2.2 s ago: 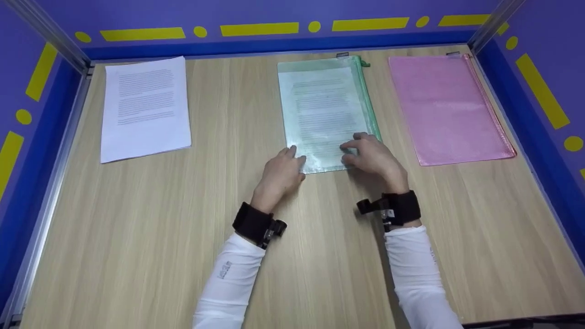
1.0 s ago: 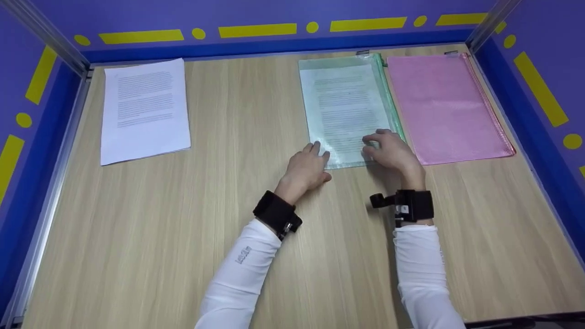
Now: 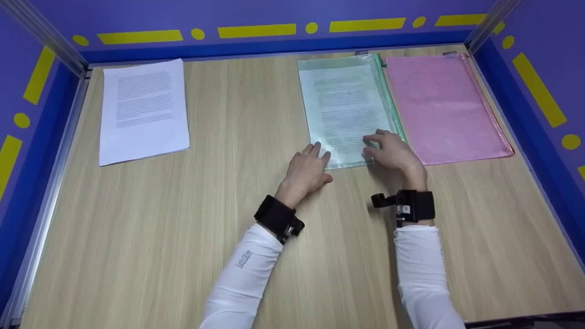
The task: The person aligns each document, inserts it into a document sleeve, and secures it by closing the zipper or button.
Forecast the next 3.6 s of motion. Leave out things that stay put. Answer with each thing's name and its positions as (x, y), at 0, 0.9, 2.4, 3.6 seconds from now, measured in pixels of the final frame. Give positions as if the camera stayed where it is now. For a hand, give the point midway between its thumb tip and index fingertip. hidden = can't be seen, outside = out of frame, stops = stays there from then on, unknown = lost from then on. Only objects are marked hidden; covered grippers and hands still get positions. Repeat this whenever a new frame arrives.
left hand: (333, 168) (322, 163) unknown

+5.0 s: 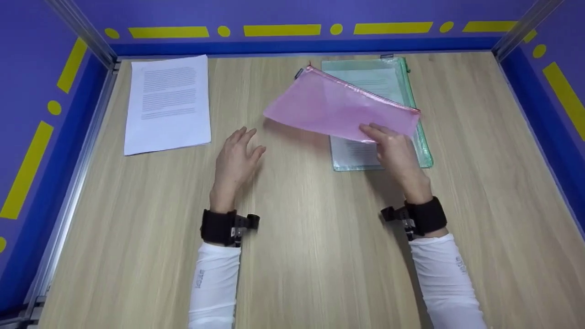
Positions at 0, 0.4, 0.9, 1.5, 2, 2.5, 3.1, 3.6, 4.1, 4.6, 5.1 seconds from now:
pink zipper sleeve: (340, 107) (311, 119) (295, 138) (293, 145) (291, 144) (294, 144) (300, 145) (303, 146) (308, 144) (310, 138) (315, 143)
left hand: (263, 142) (252, 139) (242, 137) (246, 145) (246, 142) (247, 139) (250, 137) (254, 139) (258, 136) (259, 134) (254, 130)
right hand: (374, 136) (342, 149) (332, 166) (333, 172) (330, 176) (334, 168) (359, 133) (366, 124) (362, 128) (365, 126) (373, 123)

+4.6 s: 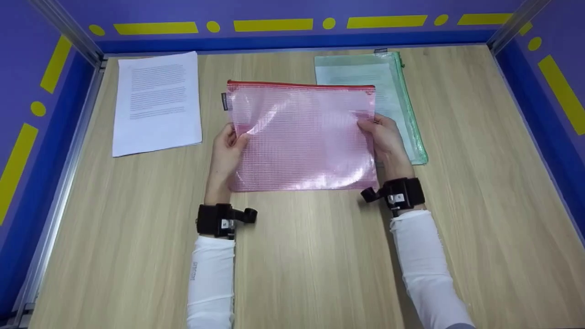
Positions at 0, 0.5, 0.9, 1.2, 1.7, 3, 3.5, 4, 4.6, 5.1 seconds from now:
pink zipper sleeve: (303, 136) (308, 141) (311, 144) (310, 151) (314, 145) (315, 143) (313, 141) (329, 143) stops
left hand: (250, 133) (245, 128) (248, 118) (252, 122) (253, 123) (256, 124) (264, 123) (275, 127) (283, 128) (289, 130)
right hand: (359, 123) (367, 120) (368, 122) (368, 123) (371, 121) (377, 115) (357, 112) (308, 137) (294, 144) (295, 142)

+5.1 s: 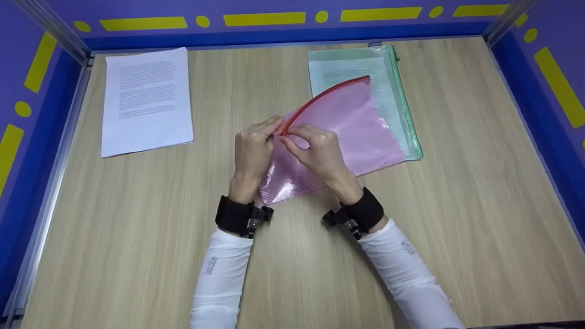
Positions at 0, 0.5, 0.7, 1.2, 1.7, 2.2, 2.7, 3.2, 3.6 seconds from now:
right hand: (287, 139) (293, 136) (296, 135) (307, 124) (320, 114) (333, 107) (353, 102) (364, 101) (374, 102)

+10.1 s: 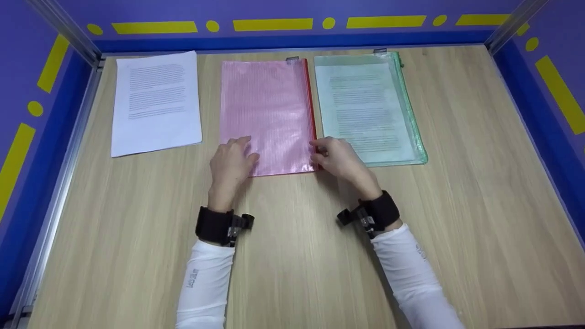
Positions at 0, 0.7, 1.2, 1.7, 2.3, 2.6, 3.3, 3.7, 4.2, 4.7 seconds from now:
white printed paper stack: (156, 102) (156, 102) (156, 102) (157, 103) (159, 114) stops
left hand: (256, 150) (258, 154) (216, 141) (207, 150) (205, 166) (190, 168) (150, 153) (145, 152) (137, 151) (134, 157)
right hand: (314, 153) (308, 165) stops

